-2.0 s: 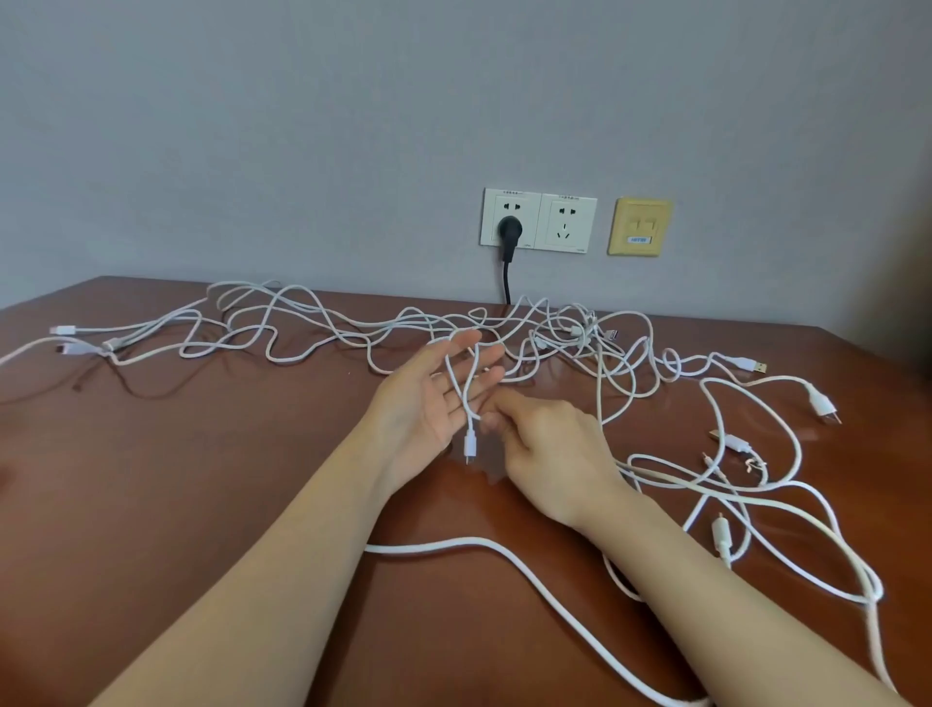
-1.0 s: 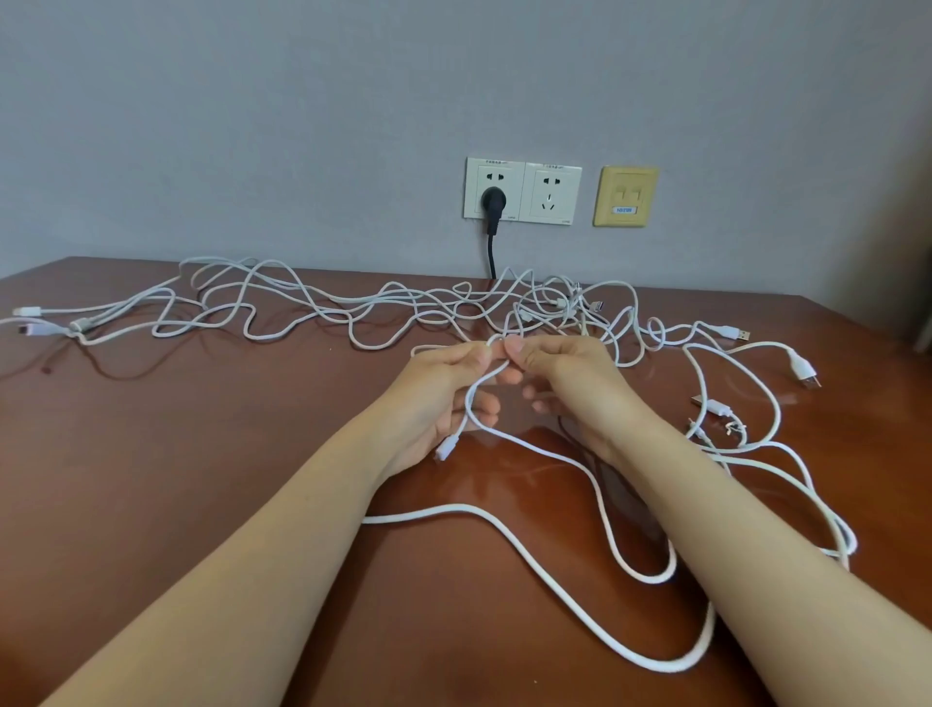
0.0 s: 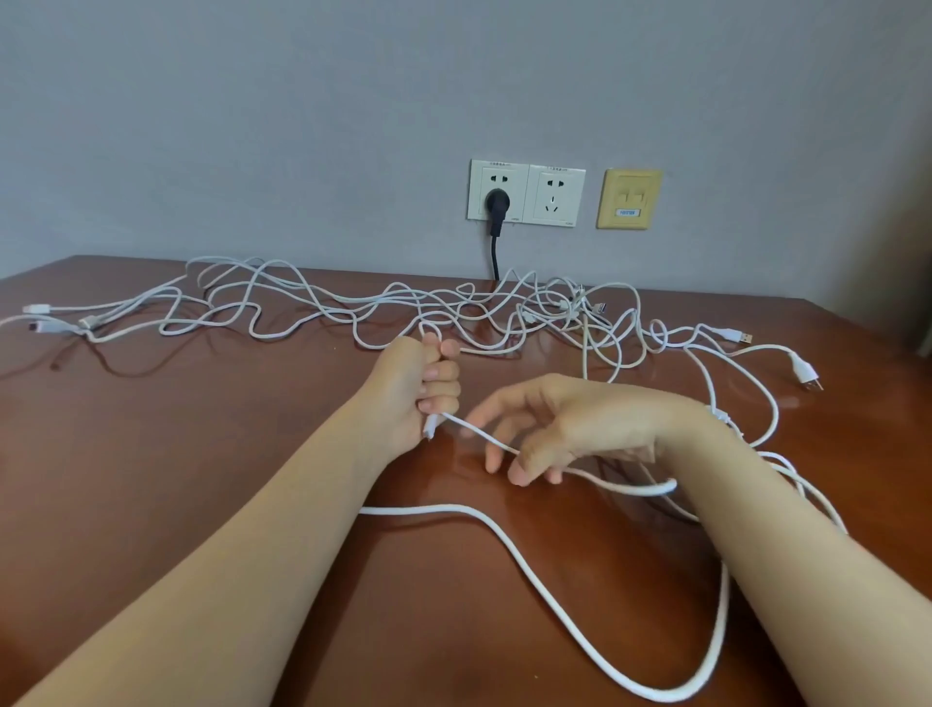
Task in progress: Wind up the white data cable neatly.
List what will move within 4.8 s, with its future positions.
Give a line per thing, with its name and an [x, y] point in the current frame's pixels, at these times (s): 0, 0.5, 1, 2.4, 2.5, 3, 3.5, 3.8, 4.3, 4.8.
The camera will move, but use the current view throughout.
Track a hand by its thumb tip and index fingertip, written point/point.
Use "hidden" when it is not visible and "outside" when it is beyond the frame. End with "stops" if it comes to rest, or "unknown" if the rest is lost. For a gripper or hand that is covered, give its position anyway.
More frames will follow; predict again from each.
white data cable: [473, 429] [469, 438] [480, 401] [477, 323] [482, 326] [483, 329] [478, 333] [460, 373] [441, 381] [434, 401]
left hand: [434, 354]/[445, 351] [448, 350]/[469, 373] [473, 302]/[505, 405] [480, 327]/[491, 349] [485, 328]/[504, 347] [486, 319]/[521, 343] [475, 326]/[497, 347] [455, 312]/[479, 331] [428, 309]/[439, 329] [417, 296]/[439, 327]
right hand: [517, 478]/[464, 440] [522, 472]/[493, 464] [505, 330]/[515, 378] [501, 339]/[496, 378] [499, 339]/[494, 380] [491, 347]/[495, 406] [486, 389]/[488, 418] [467, 374]/[490, 428] [482, 375]/[476, 376] [489, 415]/[424, 390]

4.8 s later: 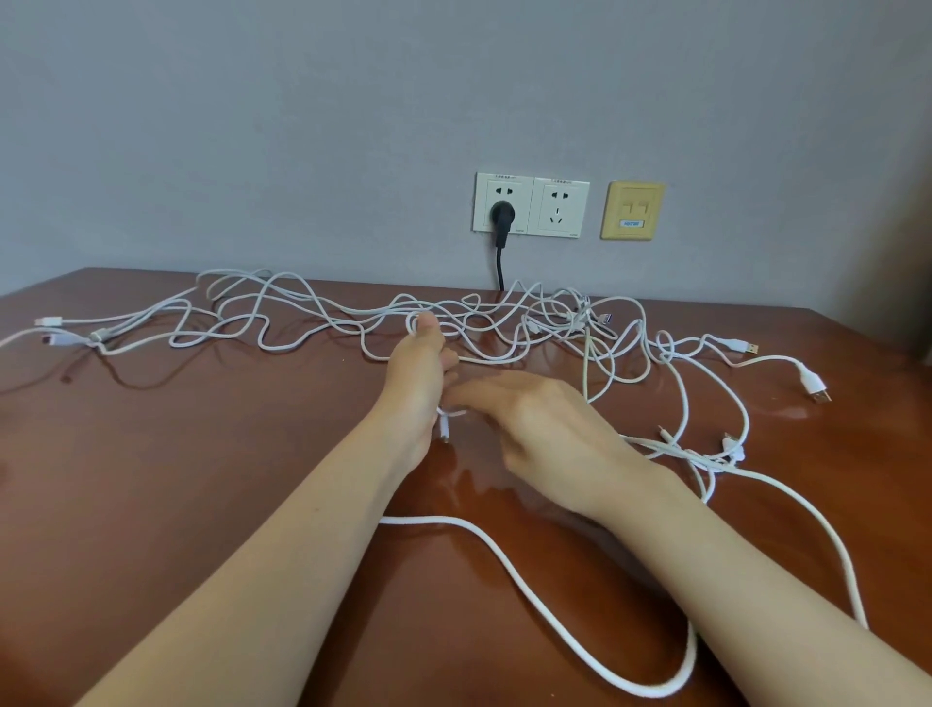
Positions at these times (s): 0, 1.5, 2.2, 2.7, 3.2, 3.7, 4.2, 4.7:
white data cable: [444, 414] [521, 386] [493, 343] [469, 343] [443, 380] [426, 405] [468, 399] [474, 441]
left hand: [427, 309]/[448, 340] [523, 335]/[531, 418] [497, 336]/[497, 375] [473, 322]/[490, 359] [429, 320]/[451, 336] [406, 329]/[424, 342] [451, 290]/[511, 350] [548, 345]/[530, 411]
right hand: [499, 428]/[434, 403] [543, 336]/[534, 340] [517, 361]/[519, 370] [483, 389]/[468, 381] [467, 401]/[493, 411] [472, 393]/[475, 394] [445, 416]/[476, 387] [521, 387]/[511, 378]

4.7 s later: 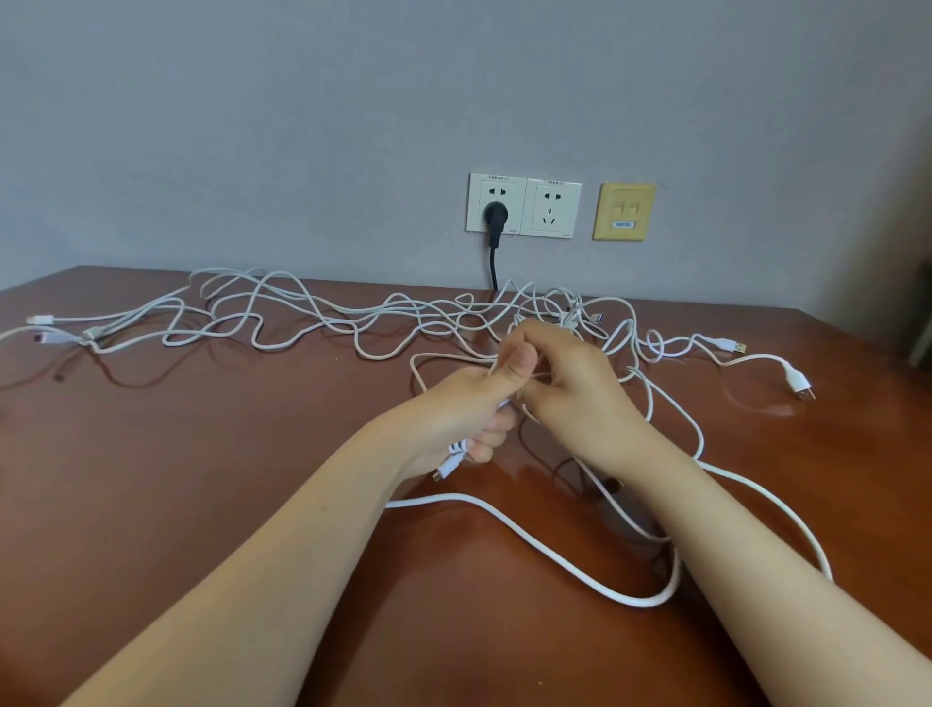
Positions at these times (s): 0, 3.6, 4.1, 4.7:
white data cable: [466, 437] [537, 391] [550, 385] [518, 382]
left hand: [538, 343]/[521, 408] [518, 402]/[526, 413] [553, 387]/[558, 392] [484, 391]/[499, 404]
right hand: [513, 384]/[502, 375] [533, 347]/[563, 390] [548, 334]/[548, 373] [538, 340]/[559, 370]

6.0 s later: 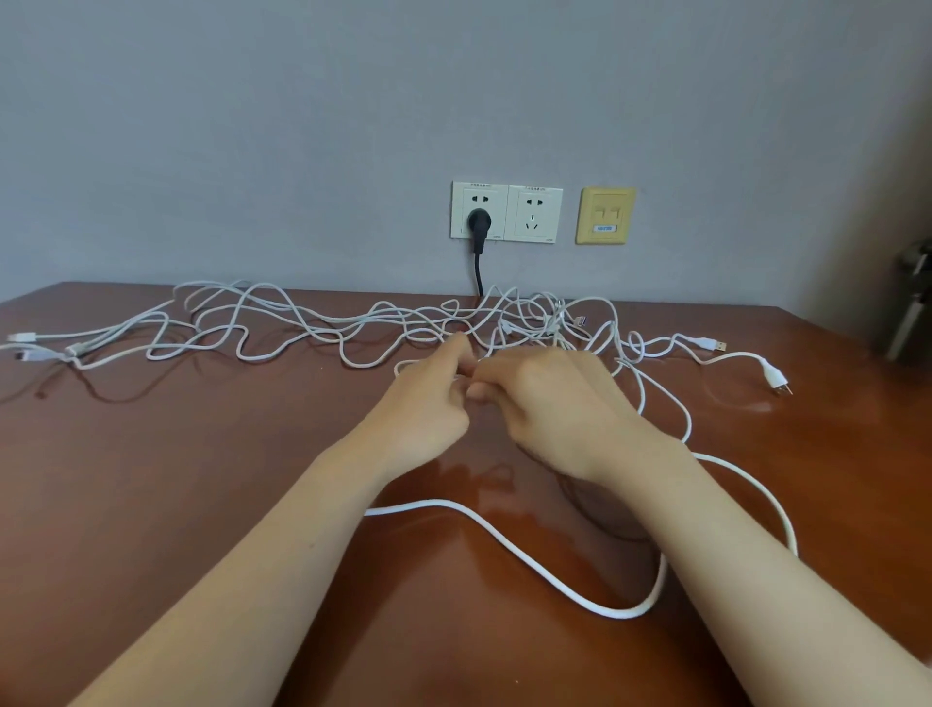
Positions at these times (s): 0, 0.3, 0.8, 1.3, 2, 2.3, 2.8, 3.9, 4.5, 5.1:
white data cable: [467, 379] [518, 398] [534, 370] [468, 367] [526, 381] [487, 341] [482, 336] [473, 354] [477, 371] [469, 381]
left hand: [458, 381]/[474, 380] [488, 388]/[499, 396] [499, 359]/[507, 344] [450, 365]/[456, 346] [489, 368]/[500, 343] [451, 339]/[458, 318] [460, 339]/[477, 310] [488, 363]/[483, 340] [475, 332]/[481, 341] [479, 349]/[481, 356]
right hand: [467, 367]/[453, 369] [495, 355]/[514, 363] [508, 368]/[502, 379] [450, 385]/[455, 394] [517, 382]/[501, 377] [475, 365]/[478, 396] [479, 350]/[471, 357] [493, 345]/[501, 377] [487, 344]/[493, 374] [464, 384]/[470, 389]

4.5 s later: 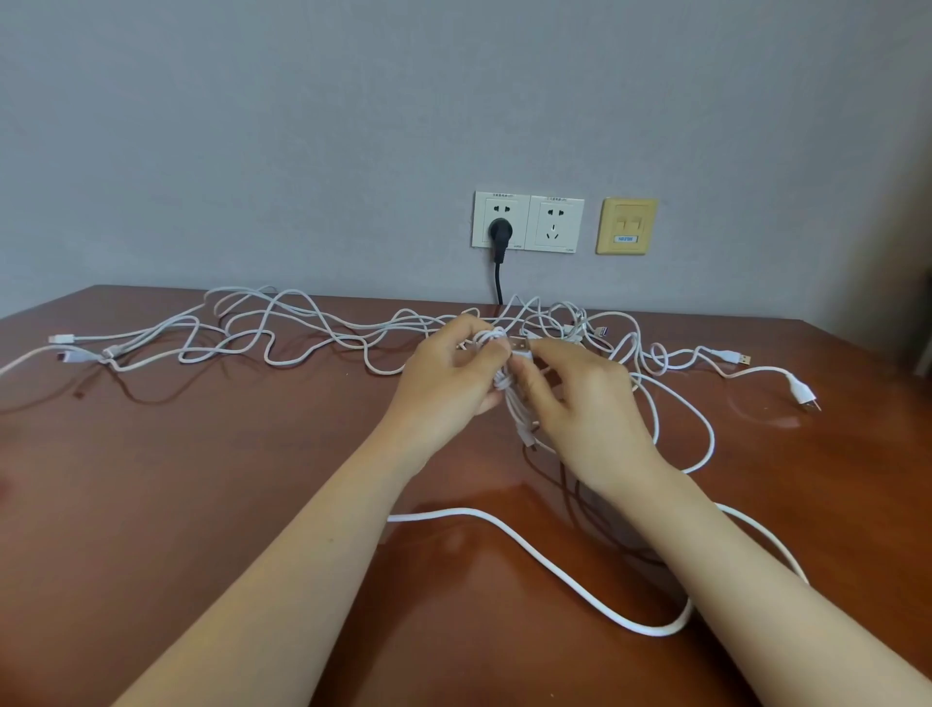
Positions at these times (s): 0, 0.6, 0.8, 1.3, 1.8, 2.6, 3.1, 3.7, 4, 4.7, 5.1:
white data cable: [507, 382] [497, 391] [505, 387] [523, 398] [515, 434] [520, 421] [519, 414] [465, 376] [384, 365] [58, 401] outside
left hand: [504, 342]/[511, 352] [508, 359]/[510, 367] [516, 353]/[521, 368] [511, 355]/[519, 362] [516, 373]/[526, 383] [507, 369]/[531, 365] [493, 388]/[524, 365] [445, 361]/[450, 343] [374, 358]/[377, 336] [97, 400]/[124, 361] outside
right hand: [517, 355]/[522, 385] [494, 394]/[499, 399] [495, 391]/[508, 400] [505, 382]/[535, 397] [503, 395]/[524, 406] [496, 363]/[515, 390] [513, 369]/[517, 388] [472, 374]/[483, 373] [424, 384]/[423, 366] [159, 393]/[153, 383] outside

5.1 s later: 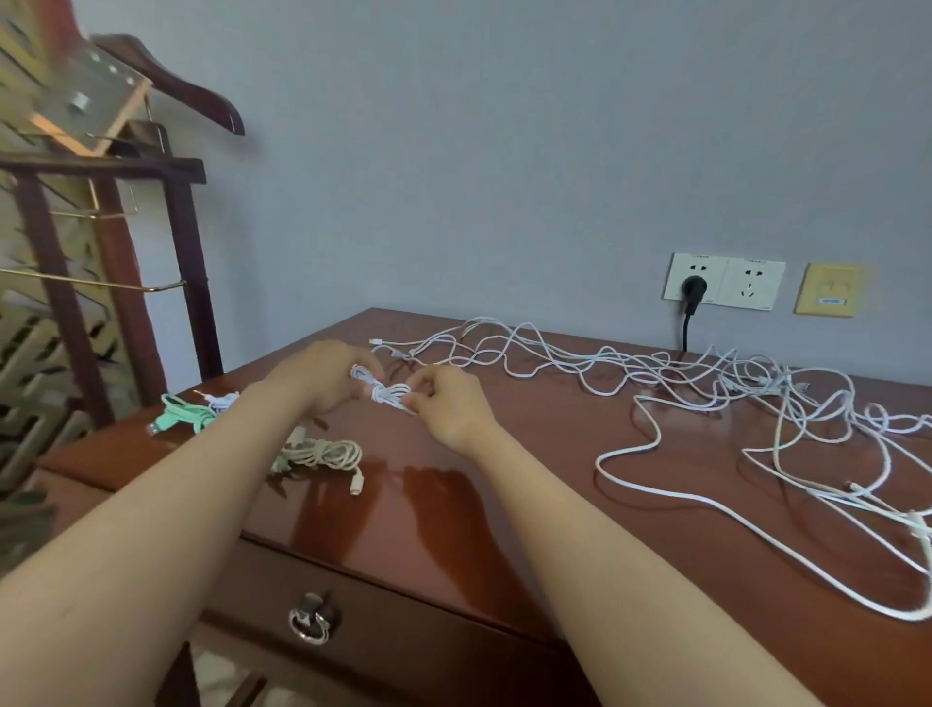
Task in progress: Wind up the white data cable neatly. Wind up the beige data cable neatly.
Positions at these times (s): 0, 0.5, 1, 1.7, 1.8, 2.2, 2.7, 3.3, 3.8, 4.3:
white data cable: [384, 392] [357, 424] [365, 424] stops
beige data cable: [888, 512] [888, 512] [888, 512] [888, 512] [888, 512] [888, 512] outside [896, 484] [801, 437] [730, 462]
left hand: [373, 391]/[382, 381] [340, 414]/[349, 402] [390, 374]/[417, 377] [617, 432]/[640, 438] [663, 455]/[681, 452] [824, 583]/[820, 555] [885, 529]/[861, 545] [805, 399]/[821, 424] [753, 363]/[773, 397] [730, 397]/[743, 424]
right hand: [403, 396]/[400, 393] [375, 423]/[369, 419] [471, 405]/[465, 407] [717, 444]/[695, 448] [765, 449]/[734, 458] [907, 489]/[874, 504] [879, 464]/[900, 467] [850, 401]/[833, 385] [801, 377]/[801, 384] [779, 411]/[766, 394]

